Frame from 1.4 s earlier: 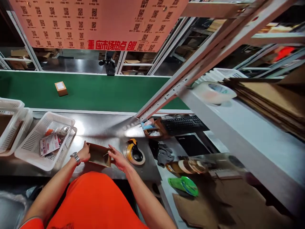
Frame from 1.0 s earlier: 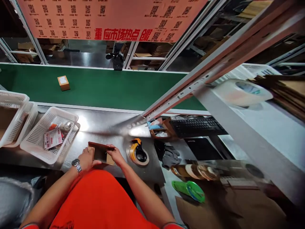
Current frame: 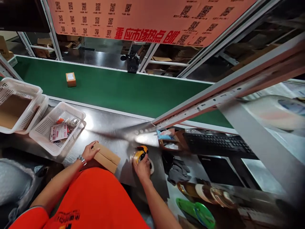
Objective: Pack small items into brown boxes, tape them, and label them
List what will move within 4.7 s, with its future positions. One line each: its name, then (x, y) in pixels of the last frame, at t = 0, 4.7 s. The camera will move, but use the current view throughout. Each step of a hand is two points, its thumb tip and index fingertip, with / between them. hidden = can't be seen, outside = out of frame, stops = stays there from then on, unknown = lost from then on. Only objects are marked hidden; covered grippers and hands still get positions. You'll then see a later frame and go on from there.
small brown cardboard box: (106, 158) (97, 149)
yellow and black tape dispenser: (142, 159) (133, 157)
small items in clear plastic bags: (69, 123) (64, 129)
left hand: (101, 148)/(99, 143) (57, 131)/(56, 129)
right hand: (133, 156)/(144, 154) (105, 143)/(106, 139)

